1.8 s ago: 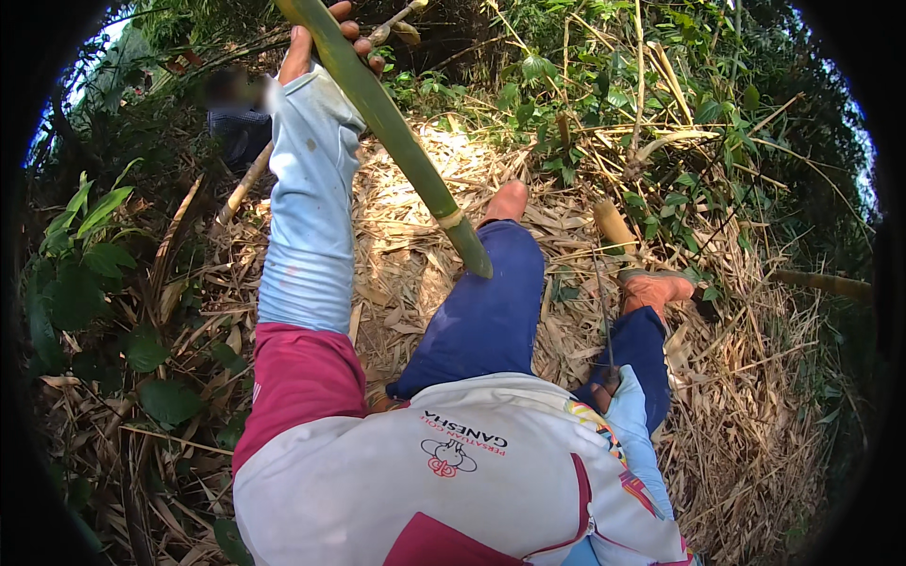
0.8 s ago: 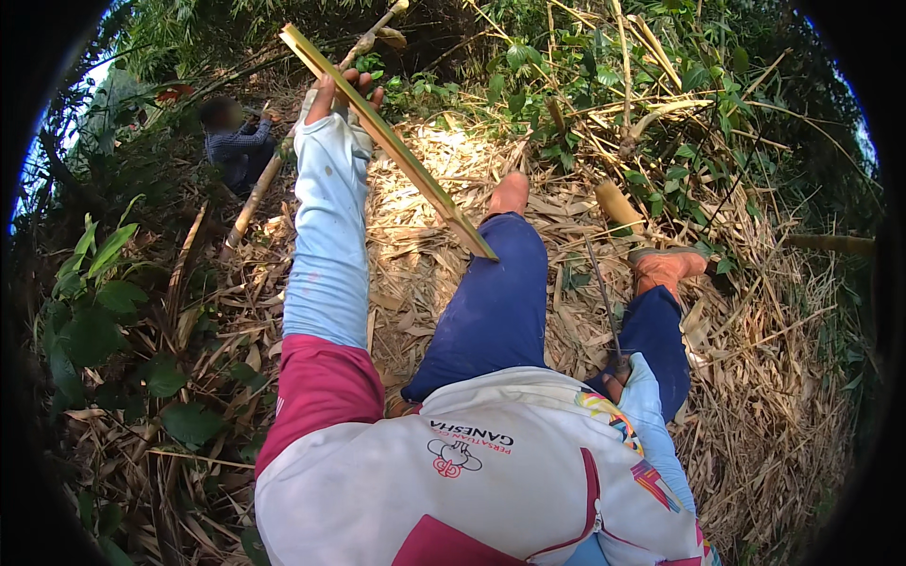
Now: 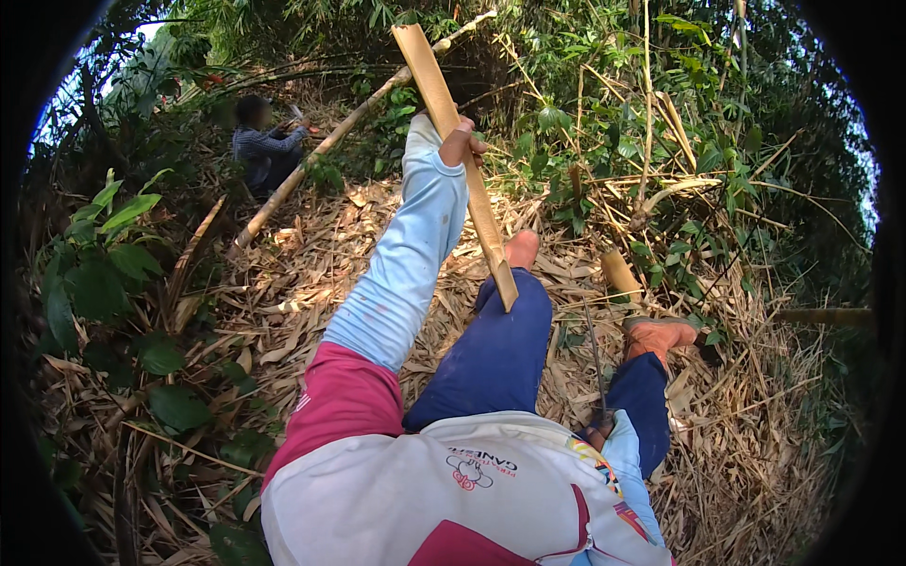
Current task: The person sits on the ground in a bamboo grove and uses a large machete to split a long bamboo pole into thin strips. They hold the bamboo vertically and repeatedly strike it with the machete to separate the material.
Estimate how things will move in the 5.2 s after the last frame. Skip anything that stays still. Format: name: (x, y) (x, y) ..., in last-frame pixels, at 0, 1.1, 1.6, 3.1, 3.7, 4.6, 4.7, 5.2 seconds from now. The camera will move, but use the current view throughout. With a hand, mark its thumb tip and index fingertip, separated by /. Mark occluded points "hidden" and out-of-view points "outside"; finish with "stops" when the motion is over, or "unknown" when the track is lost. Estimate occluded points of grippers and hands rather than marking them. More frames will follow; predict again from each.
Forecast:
split green bamboo piece: (462, 158) (507, 139) (566, 152) (596, 333) (602, 333) (601, 333) (600, 332) (582, 319)
steel machete: (596, 361) (598, 364) (676, 297) (575, 296) (632, 258) (710, 221) (725, 229) (653, 341)
left hand: (464, 115)/(456, 109) (538, 141)/(498, 104) (592, 165)/(564, 131) (603, 355)/(620, 311) (590, 363)/(603, 323) (588, 369)/(614, 321) (589, 371)/(613, 323) (583, 358)/(605, 311)
right hand: (592, 433)/(602, 424) (592, 431)/(604, 422) (647, 365)/(660, 353) (654, 343)/(657, 327) (679, 332)/(684, 316) (694, 314)/(706, 312) (703, 306)/(716, 309) (636, 392)/(647, 394)

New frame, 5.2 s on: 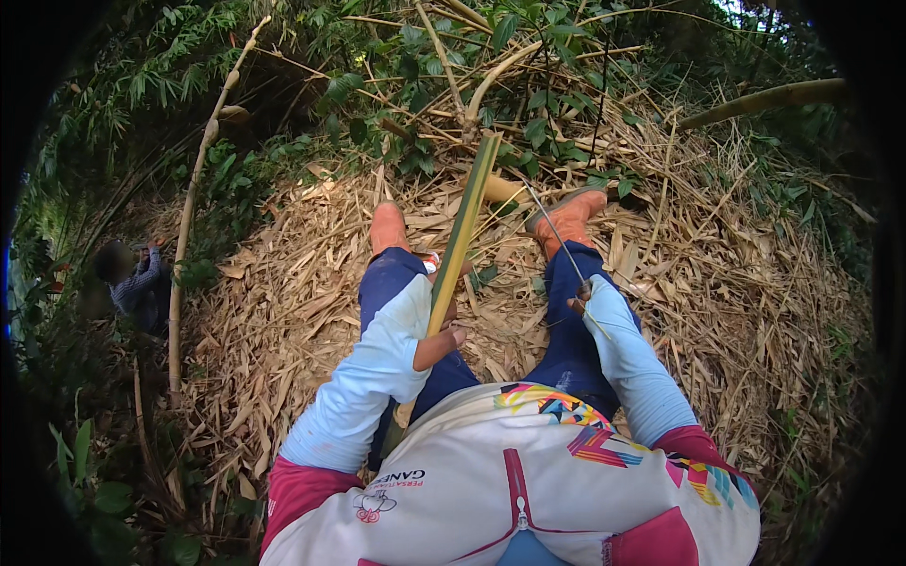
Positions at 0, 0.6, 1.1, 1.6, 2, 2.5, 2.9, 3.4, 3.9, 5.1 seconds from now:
split green bamboo piece: (440, 300) (451, 298) (454, 309) (484, 313) (379, 277) (247, 317) (250, 340) (232, 343) (220, 350) (231, 329)
steel machete: (558, 236) (587, 170) (480, 243) (608, 116) (570, 205) (509, 266) (484, 298) (493, 290) (491, 277) (500, 263)
left hand: (463, 343)/(465, 269) (469, 311)/(466, 311) (473, 323)/(482, 294) (494, 328)/(499, 283) (393, 275)/(402, 237) (138, 229)/(231, 190) (143, 270)/(217, 224) (142, 291)/(213, 254) (122, 300)/(211, 237) (132, 297)/(217, 211)
right hand: (572, 295)/(585, 290) (572, 263)/(584, 256) (538, 265)/(530, 249) (617, 187)/(625, 186) (573, 287)/(580, 277) (529, 333)/(537, 320) (522, 353)/(529, 339) (523, 349)/(532, 333) (527, 343)/(534, 331) (533, 337)/(535, 314)

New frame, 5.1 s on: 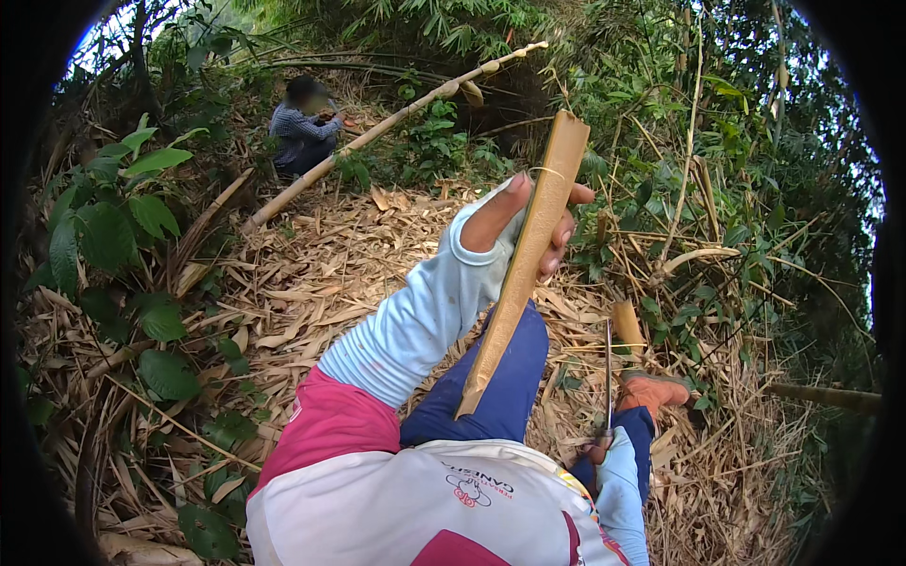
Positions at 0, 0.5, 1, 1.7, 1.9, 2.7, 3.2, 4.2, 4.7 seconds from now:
split green bamboo piece: (528, 260) (548, 273) (557, 281) (561, 272) (558, 274) (603, 303) (596, 296) (583, 294) (582, 294)
steel machete: (609, 382) (661, 374) (679, 351) (612, 324) (590, 303) (530, 286) (516, 290) (504, 293) (502, 295)
left hand: (511, 164)/(578, 192) (589, 234)/(574, 210) (589, 249)/(587, 207) (562, 279)/(591, 233) (575, 288)/(589, 233) (631, 366)/(623, 255) (621, 369)/(613, 264) (606, 373)/(594, 261) (602, 375)/(589, 261)
right hand: (584, 448)/(598, 435) (612, 444)/(629, 430) (627, 432)/(644, 415) (670, 413)/(682, 376) (666, 394)/(678, 360) (661, 331)/(659, 296) (654, 330)/(645, 289) (649, 332)/(636, 290) (643, 335)/(632, 292)

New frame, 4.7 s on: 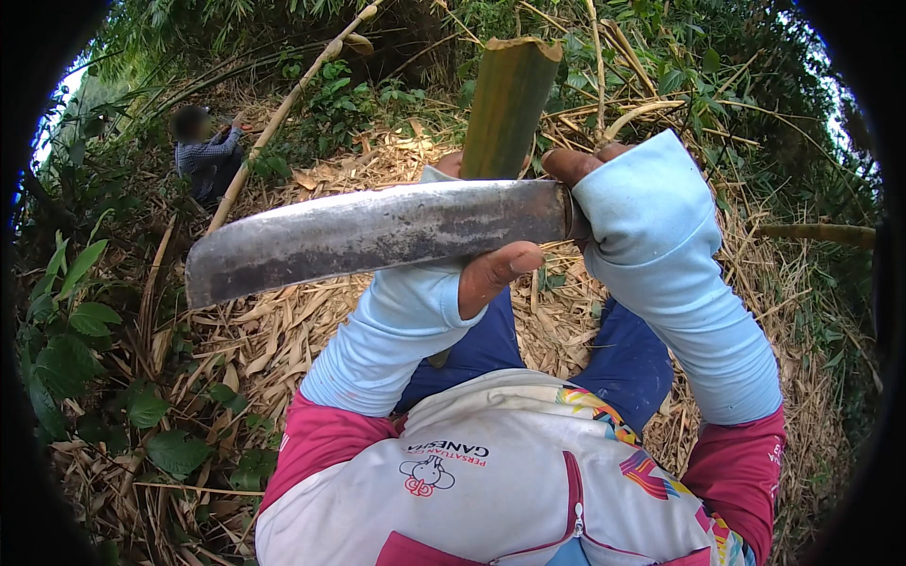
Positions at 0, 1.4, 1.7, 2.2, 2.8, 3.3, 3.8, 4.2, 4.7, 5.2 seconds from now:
split green bamboo piece: (486, 191) (467, 185) (450, 183) (436, 185) (431, 183) (442, 182) (450, 183) (407, 179) (408, 186) (489, 189)
steel machete: (403, 229) (406, 169) (398, 151) (384, 140) (378, 128) (391, 141) (416, 137) outside (596, 180) (471, 134)
left hand: (545, 282)/(488, 150) (521, 174)/(484, 139) (507, 155)/(465, 131) (481, 140)/(454, 133) (469, 129)/(453, 143) (499, 146)/(476, 135) (507, 161)/(477, 147) (454, 144)/(419, 134) (434, 137)/(412, 132) (565, 203)/(533, 170)
right hand: (592, 212)/(556, 166) (569, 154)/(553, 134) (550, 142)/(539, 126) (533, 133)/(525, 118) (518, 120)/(513, 109) (535, 137)/(527, 126) (555, 112)/(549, 107) (711, 59)/(718, 55) (590, 262)/(599, 253) (590, 187)/(588, 149)

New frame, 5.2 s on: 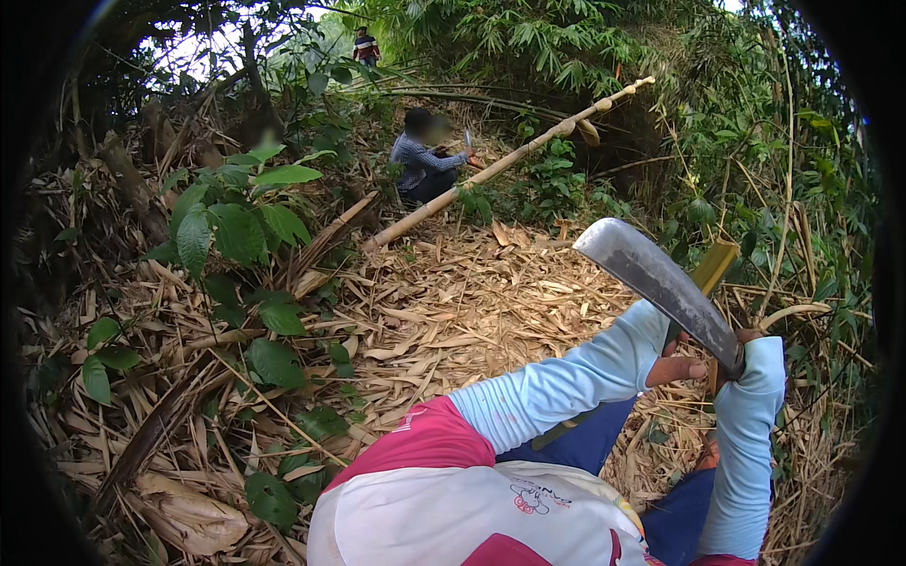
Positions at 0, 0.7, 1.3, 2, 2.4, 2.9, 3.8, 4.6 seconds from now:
split green bamboo piece: (665, 340) (654, 332) (663, 330) (658, 333) (654, 331) (639, 321) (645, 328) (629, 324)
steel machete: (668, 287) (602, 308) (604, 312) (602, 316) (609, 310) (607, 285) (604, 281) (849, 278)
left hand: (708, 374)/(699, 339) (688, 370)/(686, 320) (690, 373)/(686, 323) (689, 370)/(687, 328) (688, 355)/(685, 320) (681, 328)/(668, 297) (692, 342)/(682, 304) (676, 324)/(657, 297)
right hand: (727, 368)/(740, 337) (711, 359)/(708, 326) (713, 364)/(709, 330) (714, 358)/(708, 332) (718, 347)/(716, 330) (713, 324)/(714, 313) (707, 327)/(710, 316) (822, 361)/(833, 356)

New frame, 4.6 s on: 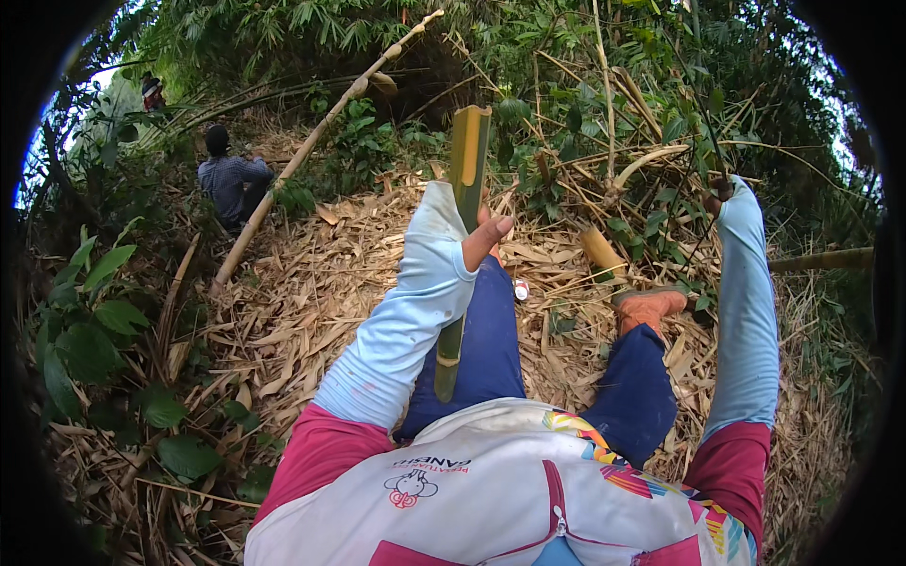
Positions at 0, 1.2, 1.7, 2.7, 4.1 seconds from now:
split green bamboo piece: (462, 241) (505, 246) (503, 246) (479, 237) (473, 238)
steel machete: (704, 113) (446, 222) (447, 226) (442, 195) (449, 176)
left hand: (511, 218)/(481, 200) (555, 256)/(538, 218) (554, 251)/(536, 215) (529, 208)/(503, 188) (528, 220)/(495, 200)
right hand: (704, 194)/(714, 186) (581, 239)/(576, 226) (584, 239)/(578, 229) (566, 202)/(558, 192) (582, 160)/(573, 153)

